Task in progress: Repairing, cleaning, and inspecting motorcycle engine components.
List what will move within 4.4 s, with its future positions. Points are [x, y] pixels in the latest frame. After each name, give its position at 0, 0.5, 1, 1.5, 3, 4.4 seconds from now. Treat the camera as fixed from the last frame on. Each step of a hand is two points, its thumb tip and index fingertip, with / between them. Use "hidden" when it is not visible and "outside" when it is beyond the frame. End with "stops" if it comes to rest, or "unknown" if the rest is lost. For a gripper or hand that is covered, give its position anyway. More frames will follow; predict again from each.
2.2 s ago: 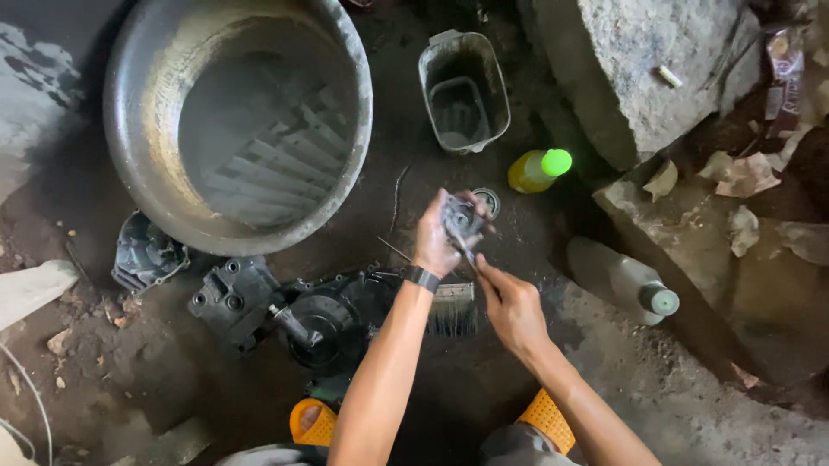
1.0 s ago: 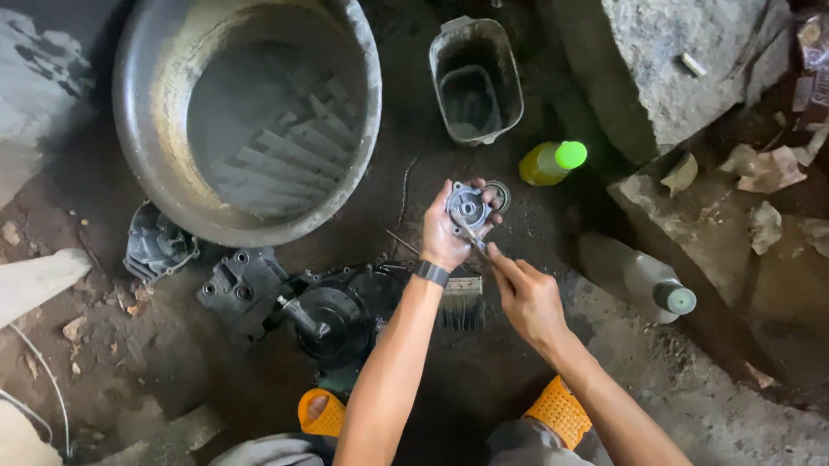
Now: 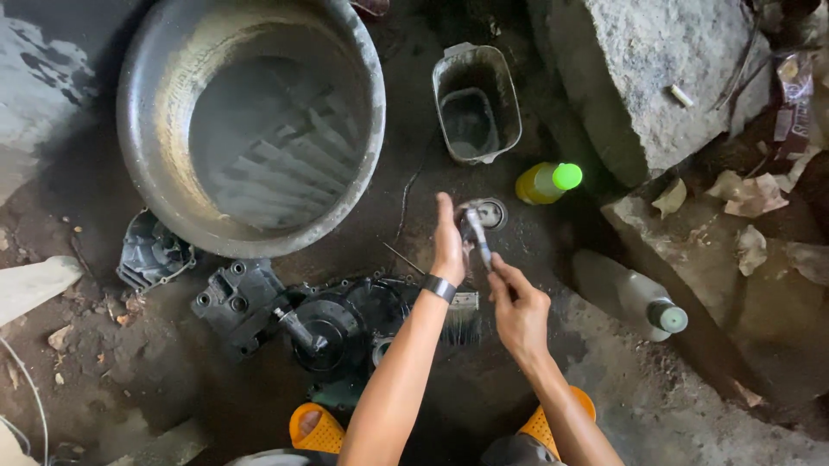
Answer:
toothbrush: [484, 249] [483, 229] [492, 227] [478, 241] [500, 252] [494, 229]
left hand: [440, 200]/[472, 204] [447, 199]/[483, 197] [448, 198]/[492, 195] [451, 194]/[490, 192] [424, 185]/[458, 182] [475, 218]/[480, 194]
right hand: [492, 276]/[495, 256] [490, 253]/[489, 243] [501, 250]/[501, 236] [492, 264]/[491, 250] [511, 286]/[514, 266] [506, 256]/[507, 237]

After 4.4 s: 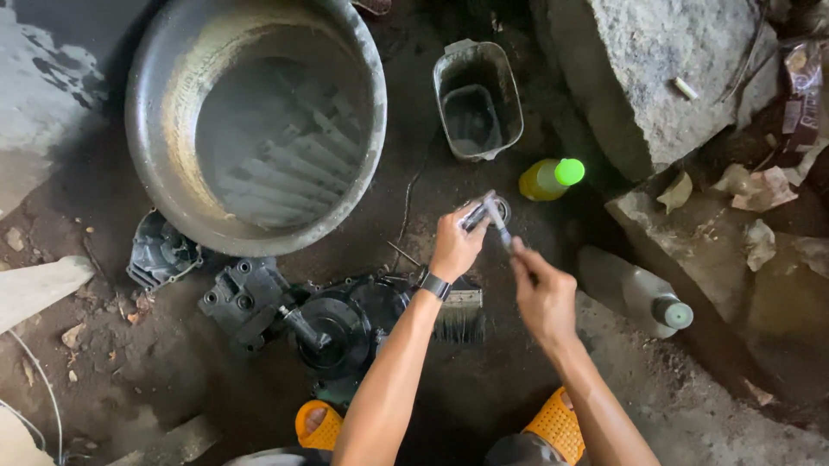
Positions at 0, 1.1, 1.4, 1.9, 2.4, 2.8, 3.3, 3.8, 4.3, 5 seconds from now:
small round metal engine cover: [475, 215] [469, 213] [464, 214] [454, 210] [461, 223] [456, 216] [451, 217] [458, 220] [456, 213] [463, 199]
toothbrush: [504, 233] [505, 232] [509, 222] [489, 238] [497, 240] [483, 247] [479, 239] [487, 239] [473, 252] [537, 278]
left hand: [484, 221]/[490, 197] [486, 218]/[486, 204] [479, 217]/[477, 204] [466, 211]/[465, 197] [469, 214]/[474, 207] [463, 207]/[470, 206] [438, 198]/[448, 195] [443, 199]/[461, 200] [415, 189]/[464, 181] [473, 190]/[481, 164]
right hand: [516, 260]/[517, 241] [516, 260]/[516, 240] [514, 245]/[520, 227] [493, 267]/[494, 246] [502, 273]/[505, 250] [489, 282]/[488, 267] [491, 267]/[493, 245] [497, 267]/[499, 247] [486, 279]/[487, 260] [544, 302]/[547, 283]

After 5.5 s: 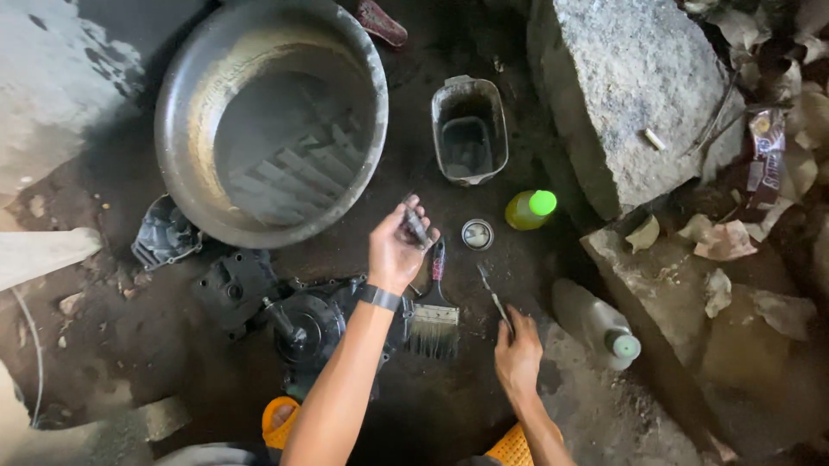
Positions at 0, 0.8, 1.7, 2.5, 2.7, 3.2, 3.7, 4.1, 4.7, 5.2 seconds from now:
small round metal engine cover: [414, 227] [432, 241] [457, 232] [457, 232] [456, 229] [452, 225] [457, 229] [457, 231] [456, 242] [454, 249]
toothbrush: [497, 302] [439, 319] stops
clear plastic bottle with pale green cap: [595, 324] [561, 291] [561, 324] [566, 327] [568, 334] [569, 337] [567, 328] [570, 343] [578, 347] [586, 346]
left hand: [397, 211]/[414, 202] [425, 225]/[437, 229] [441, 218]/[459, 220] [443, 217]/[460, 214] [441, 212]/[459, 213] [433, 210]/[450, 206] [455, 229]/[459, 217] [443, 220]/[455, 209] [423, 206]/[469, 205] [441, 215]/[468, 218]
right hand: [504, 322]/[510, 306] [539, 296]/[569, 288] [526, 302]/[532, 291] [527, 306]/[528, 297] [529, 307]/[530, 301] [532, 315]/[534, 307] [533, 304]/[537, 292] [534, 321]/[540, 310] [539, 324]/[544, 312] [545, 318]/[551, 309]

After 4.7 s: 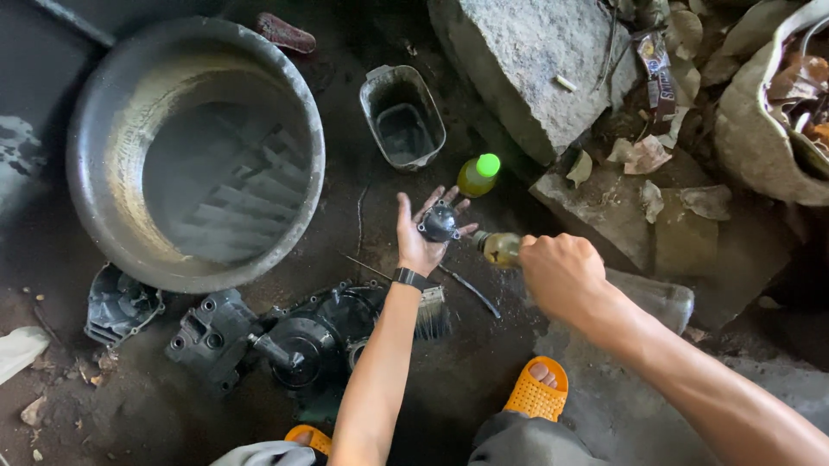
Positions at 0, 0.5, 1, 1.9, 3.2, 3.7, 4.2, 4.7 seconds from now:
small round metal engine cover: [438, 223] [438, 229] [442, 231] [418, 198] [395, 232] [396, 222] stops
clear plastic bottle with pale green cap: [586, 274] [591, 271] [594, 270] [531, 255] [545, 243] stops
left hand: [398, 197]/[440, 185] [417, 200]/[444, 197] [434, 209]/[440, 205] [422, 202]/[424, 191] [388, 265]/[392, 256] [337, 230]/[350, 206] [369, 230]/[369, 209] [373, 232]/[373, 209]
right hand: [543, 268]/[543, 256] [546, 261]/[548, 252] [551, 261]/[550, 248] [525, 281]/[536, 256] [473, 297]/[463, 287] [413, 231]/[405, 227] stops

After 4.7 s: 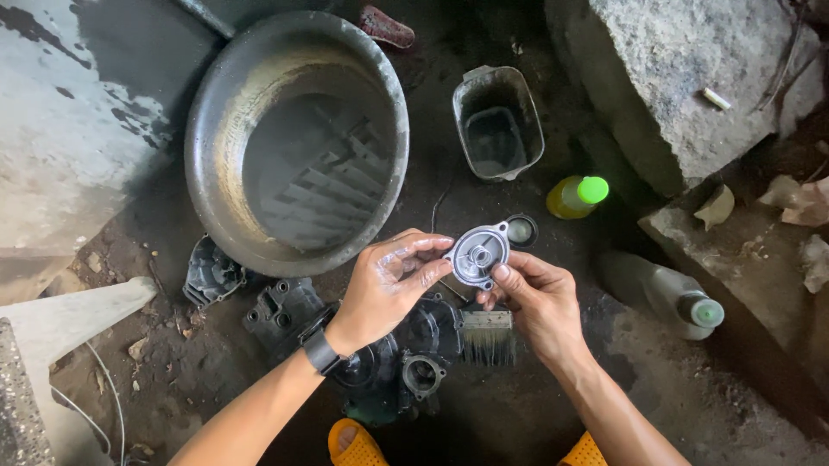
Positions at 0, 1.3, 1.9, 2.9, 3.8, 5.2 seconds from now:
small round metal engine cover: [479, 255] [468, 272] [444, 259] [444, 264] [440, 277] [427, 290]
left hand: [448, 270]/[453, 246] [431, 287]/[439, 263] [415, 265]/[424, 256] [405, 269]/[420, 257] [409, 259]/[421, 265] [404, 252]/[444, 251]
right hand: [497, 270]/[485, 256] [495, 268]/[495, 253] [473, 269]/[467, 254] [476, 270]/[467, 256] [471, 284]/[465, 268] [461, 291]/[452, 280]

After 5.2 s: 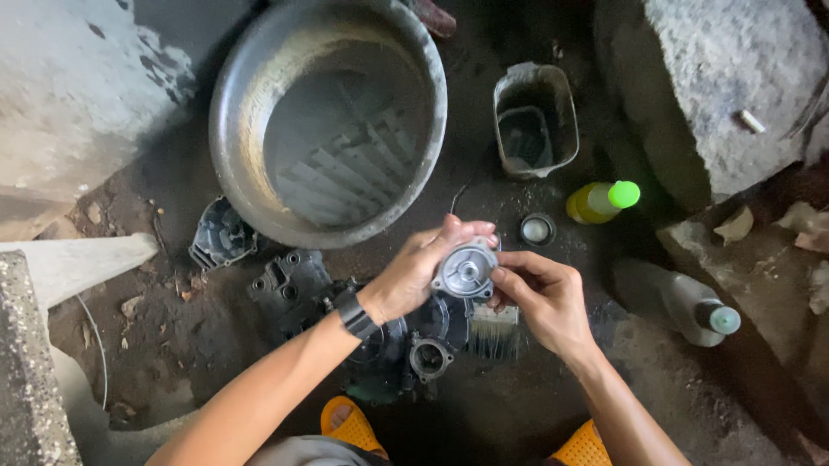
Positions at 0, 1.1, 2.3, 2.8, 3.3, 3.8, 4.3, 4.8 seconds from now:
small round metal engine cover: [466, 269] [446, 249] [448, 249] [435, 241] [432, 241] [435, 245] [428, 246] [426, 246]
left hand: [458, 226]/[488, 232] [421, 226]/[473, 216] [424, 224]/[463, 223] [388, 206]/[457, 204] [386, 208]/[450, 206] [399, 209]/[456, 202] [385, 209]/[446, 204] [376, 211]/[429, 219]
right hand: [497, 274]/[488, 263] [460, 239]/[462, 226] [459, 237]/[463, 229] [496, 235]/[498, 225] [487, 248]/[485, 235] [449, 278]/[445, 257] [495, 244]/[497, 232] [435, 271]/[442, 265]

